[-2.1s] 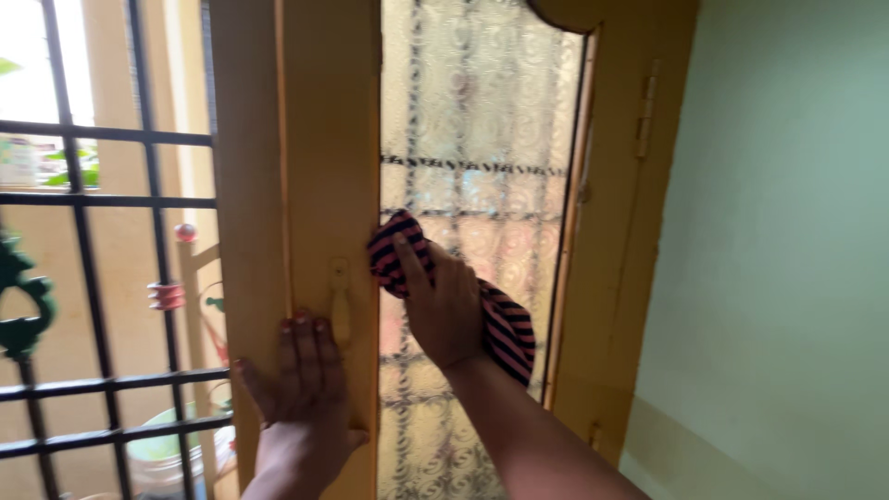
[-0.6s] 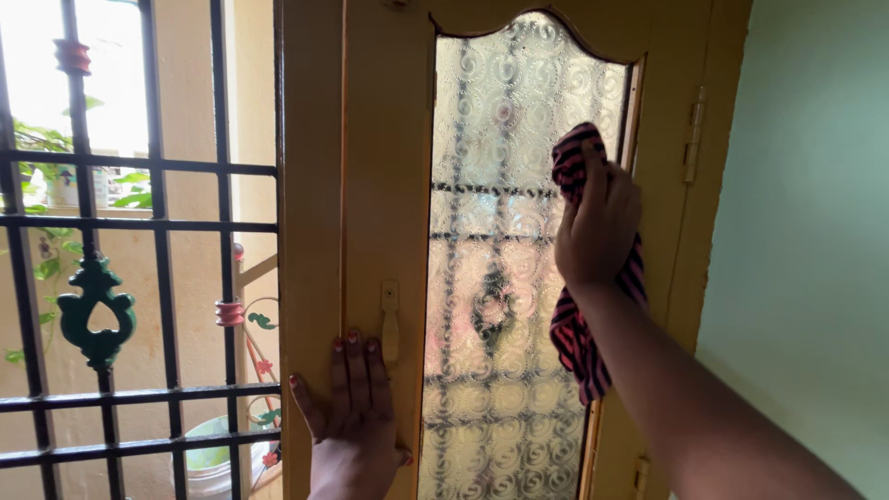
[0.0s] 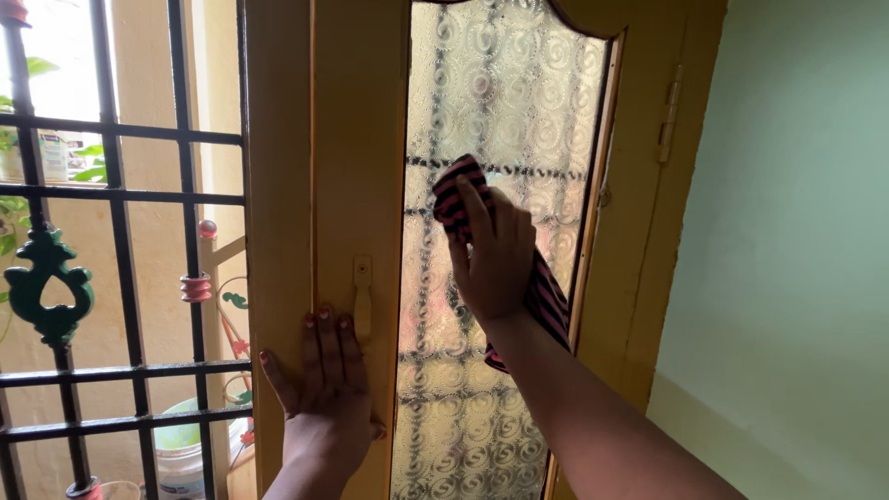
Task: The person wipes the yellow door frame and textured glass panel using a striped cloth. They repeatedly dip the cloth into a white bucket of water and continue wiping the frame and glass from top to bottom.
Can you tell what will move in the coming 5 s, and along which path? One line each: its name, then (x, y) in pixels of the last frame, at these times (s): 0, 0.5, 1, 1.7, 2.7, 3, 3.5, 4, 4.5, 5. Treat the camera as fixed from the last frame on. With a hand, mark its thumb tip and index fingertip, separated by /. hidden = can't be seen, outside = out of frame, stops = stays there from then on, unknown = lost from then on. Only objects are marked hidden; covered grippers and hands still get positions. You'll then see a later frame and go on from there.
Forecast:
pink and black striped cloth: (503, 264) (495, 304) (496, 346) (495, 410) (545, 280) (543, 314) (482, 393) (455, 432) (460, 465) (531, 433)
right hand: (453, 229)/(466, 182) (422, 294)/(417, 251) (425, 348)/(412, 316) (429, 423)/(411, 393) (568, 189)/(567, 144) (563, 247)/(564, 204) (501, 337)/(505, 298) (424, 402)/(415, 369) (473, 443)/(457, 419) (551, 398)/(560, 365)

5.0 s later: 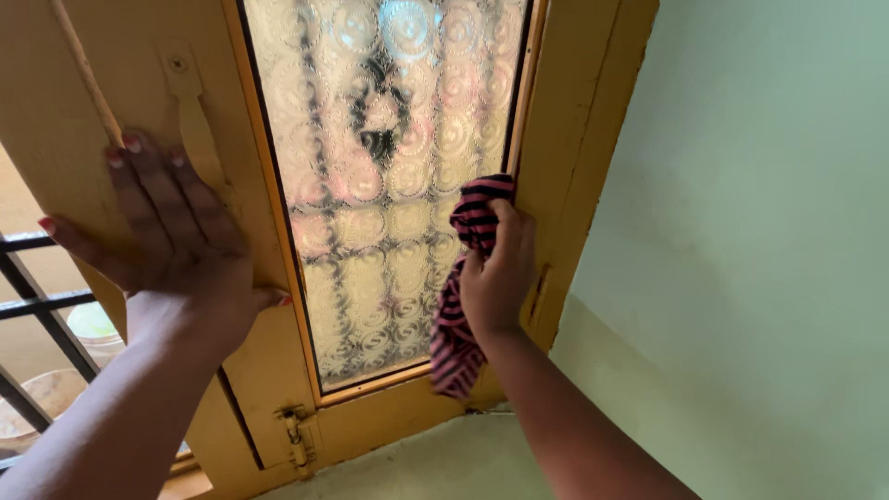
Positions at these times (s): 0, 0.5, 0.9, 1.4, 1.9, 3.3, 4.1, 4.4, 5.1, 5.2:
pink and black striped cloth: (461, 278) (333, 339) (360, 396) (397, 378) (479, 246) (440, 395) (247, 288) (212, 291) (240, 318) (255, 346)
yellow window shutter with textured glass: (393, 94) (393, 94) (393, 94) (393, 94) (393, 94) (393, 94) (386, 74) (383, 74) (387, 71) (390, 61)
left hand: (282, 287)/(163, 148) (230, 224)/(157, 147) (290, 276)/(160, 146) (293, 288)/(170, 150) (294, 286)/(171, 154) (286, 293)/(177, 156) (240, 256)/(207, 165) (224, 254)/(209, 157) (184, 367)/(139, 241) (194, 375)/(138, 260)
right hand: (483, 240)/(493, 201) (337, 310)/(309, 261) (339, 359)/(322, 346) (406, 323)/(395, 314) (498, 177)/(481, 154) (447, 367)/(433, 357) (156, 139)/(218, 72) (134, 127)/(204, 68) (179, 155)/(219, 93) (173, 165)/(224, 89)

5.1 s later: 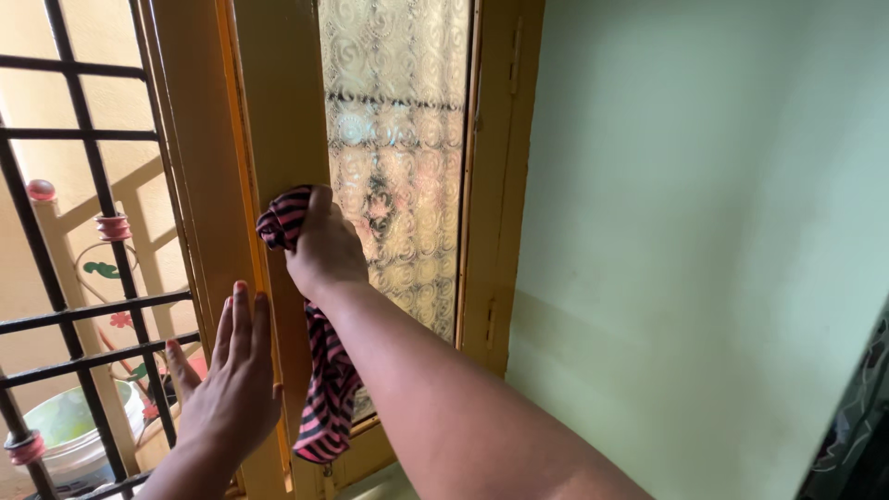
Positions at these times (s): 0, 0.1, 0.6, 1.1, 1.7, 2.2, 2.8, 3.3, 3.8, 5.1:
pink and black striped cloth: (320, 326) (337, 335) (558, 392) (783, 410) (789, 418) (786, 397) (605, 452) outside outside outside
yellow window shutter with textured glass: (394, 187) (402, 184) (576, 179) (787, 219) outside (820, 212) outside stops
small white plastic bucket: hidden hidden hidden hidden hidden hidden hidden outside outside (426, 461)
left hand: (278, 366)/(261, 285) (288, 368)/(265, 294) (422, 422)/(418, 324) (471, 436)/(482, 342) (465, 457)/(470, 366) (447, 460)/(451, 377) outside/(318, 454) outside outside (426, 476)/(434, 459)
right hand: (292, 235)/(314, 204) (299, 239)/(327, 201) (526, 287)/(547, 241) (774, 301)/(859, 281) (757, 307)/(806, 260) (768, 299)/(818, 252) (579, 411)/(594, 371) outside outside (606, 499)/(572, 457)

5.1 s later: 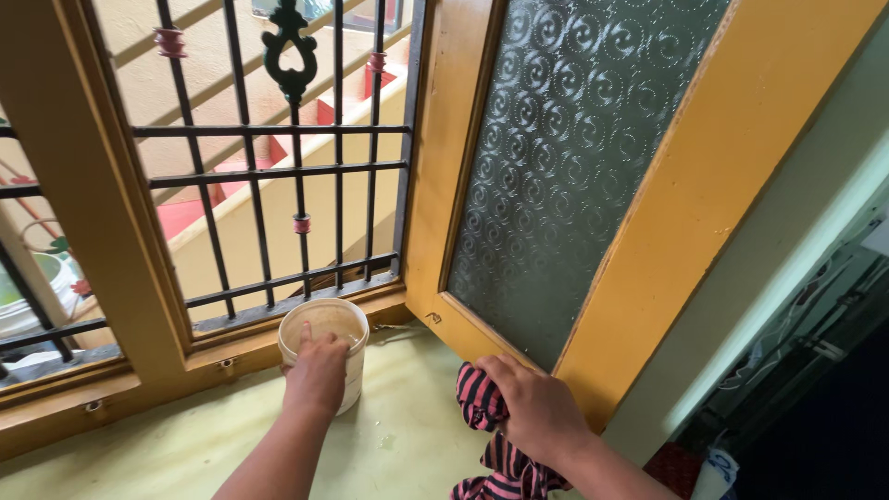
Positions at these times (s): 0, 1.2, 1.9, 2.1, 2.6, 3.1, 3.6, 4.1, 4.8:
pink and black striped cloth: (500, 444) (179, 488) outside outside outside (158, 294) (11, 267) outside hidden
small white plastic bucket: (325, 354) (363, 466) (363, 466) hidden hidden hidden hidden hidden hidden
right hand: (508, 406)/(483, 364) (151, 385)/(108, 296) outside unknown

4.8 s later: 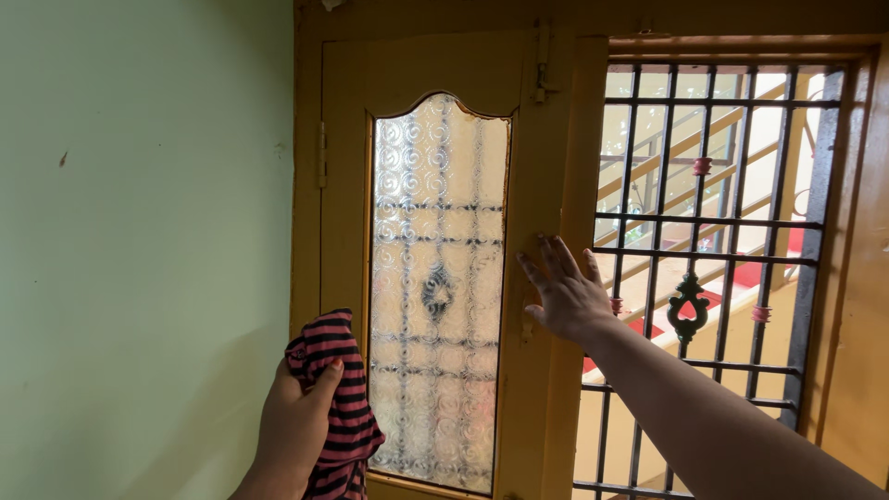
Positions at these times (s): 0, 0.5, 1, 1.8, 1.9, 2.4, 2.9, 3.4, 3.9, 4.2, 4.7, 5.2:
pink and black striped cloth: (340, 406) (333, 378) (328, 292) (491, 147) (518, 142) (526, 169) (491, 180) (513, 167) (515, 191) (516, 175) (510, 171) (457, 176)
yellow window shutter with textured glass: (436, 299) (435, 297) (440, 226) stops
left hand: (336, 360)/(327, 352) (328, 351)/(321, 338) (313, 292)/(305, 267) (495, 35)/(493, 33) (537, 34)/(528, 31) (546, 69)/(560, 37) (518, 86)/(536, 64) (537, 79)/(564, 44) (533, 107)/(556, 79) (522, 71)/(536, 46) (518, 90)/(539, 40) (465, 86)/(466, 59)
right hand: (525, 310)/(520, 253) (524, 298)/(521, 248) (526, 188)/(547, 134) (534, 180)/(553, 132) (538, 186)/(555, 136) (549, 200)/(558, 183) (546, 174)/(553, 136) (547, 180)/(553, 136) (545, 184)/(549, 136) (545, 187)/(553, 134) (547, 177)/(550, 135) (548, 175)/(552, 135)

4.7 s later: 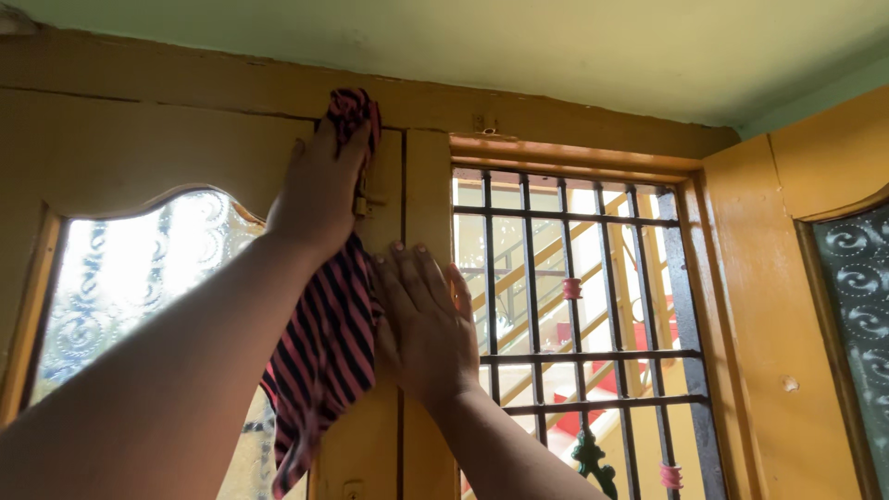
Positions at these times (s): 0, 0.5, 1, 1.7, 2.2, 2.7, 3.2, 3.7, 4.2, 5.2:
pink and black striped cloth: (331, 306) (234, 317) (267, 327) (310, 323) (309, 313) (335, 297) (292, 297) (105, 291) (35, 291) (258, 310)
left hand: (338, 190)/(363, 126) (249, 177)/(250, 139) (303, 185)/(307, 132) (347, 192)/(347, 133) (332, 175)/(340, 135) (340, 185)/(338, 131) (302, 177)/(309, 134) (117, 167)/(123, 99) (52, 151)/(19, 76) (295, 176)/(275, 117)

